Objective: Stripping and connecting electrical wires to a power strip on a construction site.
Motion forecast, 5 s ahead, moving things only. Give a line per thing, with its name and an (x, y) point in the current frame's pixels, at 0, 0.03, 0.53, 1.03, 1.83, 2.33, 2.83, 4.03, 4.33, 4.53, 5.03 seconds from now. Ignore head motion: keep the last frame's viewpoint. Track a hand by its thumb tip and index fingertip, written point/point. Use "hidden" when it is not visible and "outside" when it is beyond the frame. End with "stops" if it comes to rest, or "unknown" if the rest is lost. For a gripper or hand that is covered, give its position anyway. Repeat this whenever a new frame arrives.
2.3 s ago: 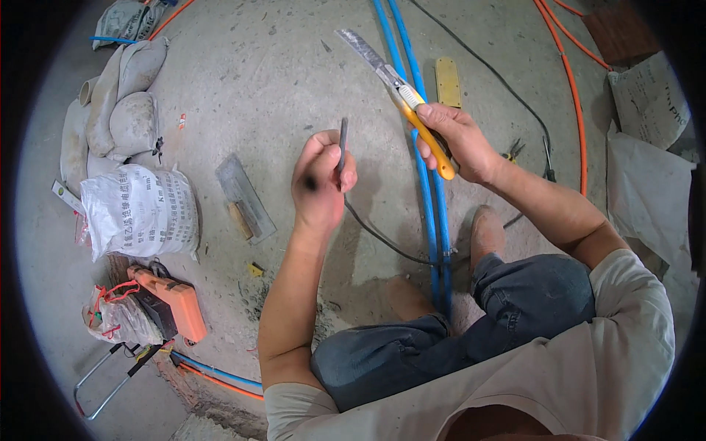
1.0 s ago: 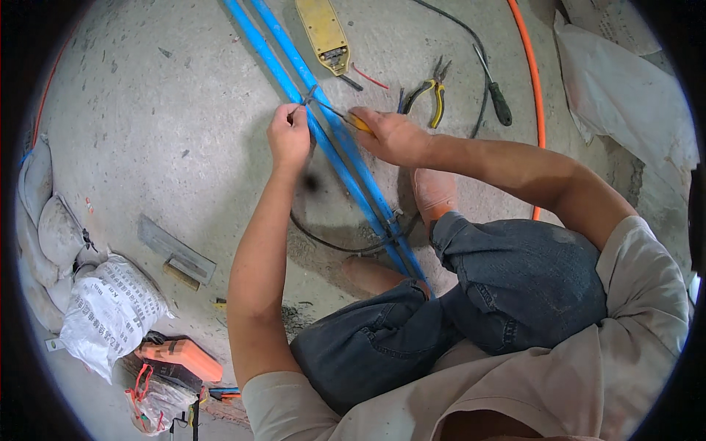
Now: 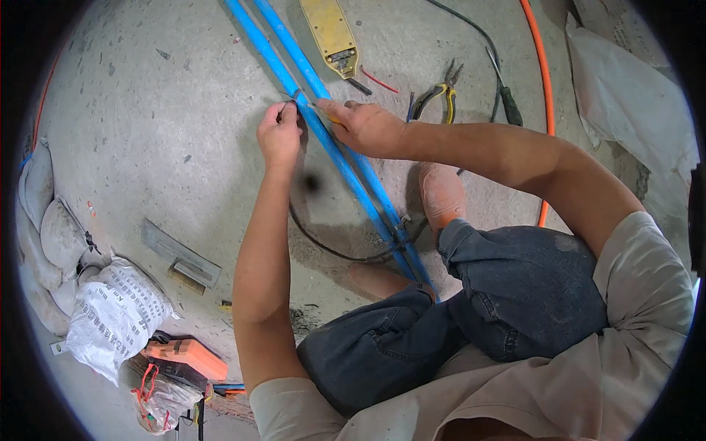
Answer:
yellow-handled utility knife: (322, 111) (323, 111) (320, 111) (321, 114) (317, 113) (316, 112) (313, 110) (312, 108) (312, 106) (313, 104) (308, 101)

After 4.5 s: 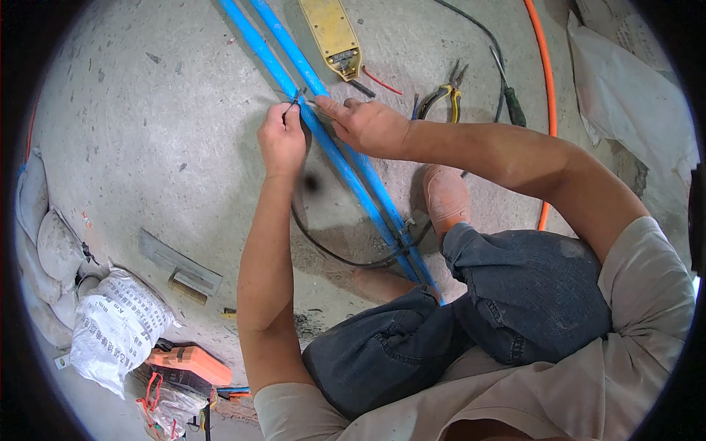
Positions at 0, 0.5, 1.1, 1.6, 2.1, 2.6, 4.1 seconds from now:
yellow-handled utility knife: (314, 107) (309, 104) (312, 105) (307, 104) (303, 104) (297, 102) (317, 108)

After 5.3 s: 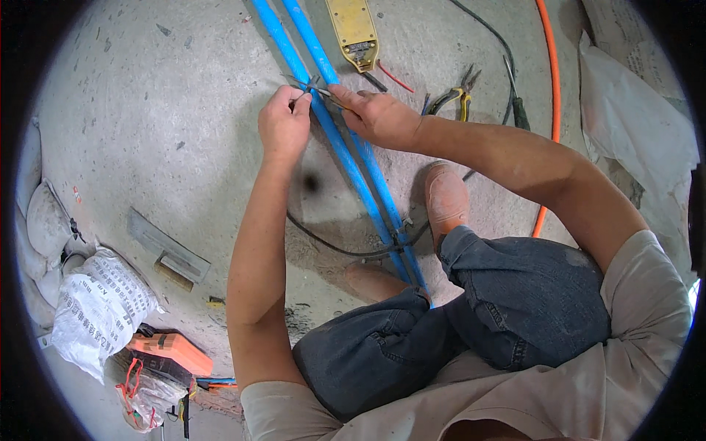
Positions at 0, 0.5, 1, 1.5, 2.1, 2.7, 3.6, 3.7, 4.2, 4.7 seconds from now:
yellow-handled utility knife: (329, 97) (327, 97) (328, 99) (328, 99) (456, 79) (495, 97) stops
yellow and black needle-nose pliers: (459, 94) (459, 94) (459, 94) (459, 94) (459, 94) (452, 100) (359, 193) (360, 202) (377, 277) (377, 251)
black electrical cable: (329, 246) (330, 245) (329, 249) (329, 252) (328, 258) (329, 291) (330, 306) (331, 309) (341, 326) (349, 341)
left hand: (307, 96)/(300, 100) (306, 96)/(300, 101) (308, 98)/(302, 104) (307, 100)/(300, 103) (313, 119)/(309, 113) (323, 172)/(323, 158) (313, 210)/(322, 210) (310, 223)/(319, 220) (310, 278)/(312, 270) (318, 295)/(330, 287)
right hand: (349, 117)/(332, 89) (344, 117)/(330, 90) (348, 117)/(332, 89) (345, 119)/(330, 90) (437, 82)/(441, 52) (434, 84)/(468, 77) (374, 221)/(356, 198) (376, 234)/(357, 210) (399, 321)/(365, 301) (382, 280)/(361, 263)

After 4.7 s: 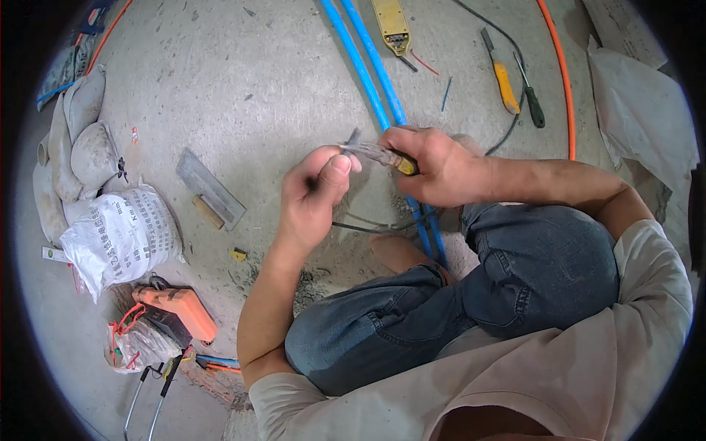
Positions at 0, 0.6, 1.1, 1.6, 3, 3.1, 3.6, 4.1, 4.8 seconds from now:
yellow and black needle-nose pliers: (397, 161) (367, 121) (395, 151) (400, 182) (386, 159) (384, 157) (381, 165) (394, 158) (384, 157)
black electrical cable: (361, 229) (365, 253) (366, 232) (374, 232) (368, 228) (366, 230) (356, 240) (349, 249) (362, 239)
left hand: (342, 160)/(353, 169) (352, 128)/(360, 133) (347, 148)/(348, 143) (351, 172)/(348, 163) (348, 147)/(339, 153) (348, 149)/(340, 152) (329, 154)/(328, 152) (335, 155)/(354, 169) (348, 152)/(345, 156)
right hand: (399, 177)/(382, 158) (385, 122)/(378, 112) (393, 180)/(391, 167) (402, 215)/(394, 202) (385, 181)/(383, 174) (385, 179)/(384, 174) (383, 196)/(381, 182) (394, 184)/(380, 175) (386, 174)/(386, 162)

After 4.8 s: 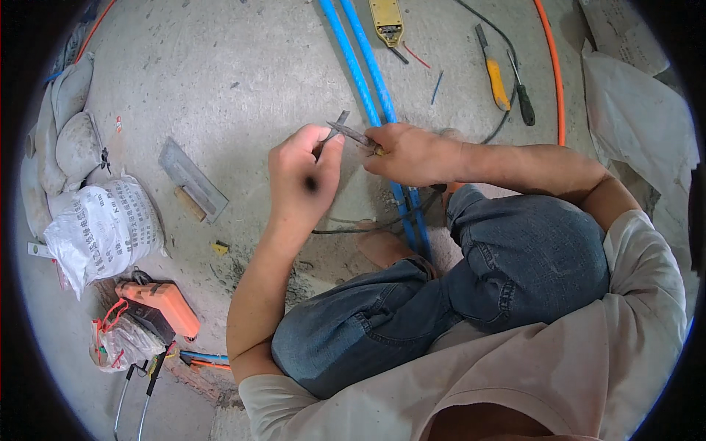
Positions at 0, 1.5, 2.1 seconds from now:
yellow and black needle-nose pliers: (373, 147) (392, 166) (393, 146)
black electrical cable: (349, 230) (367, 213) (368, 216)
left hand: (336, 140)/(332, 144) (347, 155)/(347, 156) (355, 151)/(355, 151)
right hand: (374, 164)/(374, 152) (398, 200)/(390, 197) (393, 162)/(388, 156)

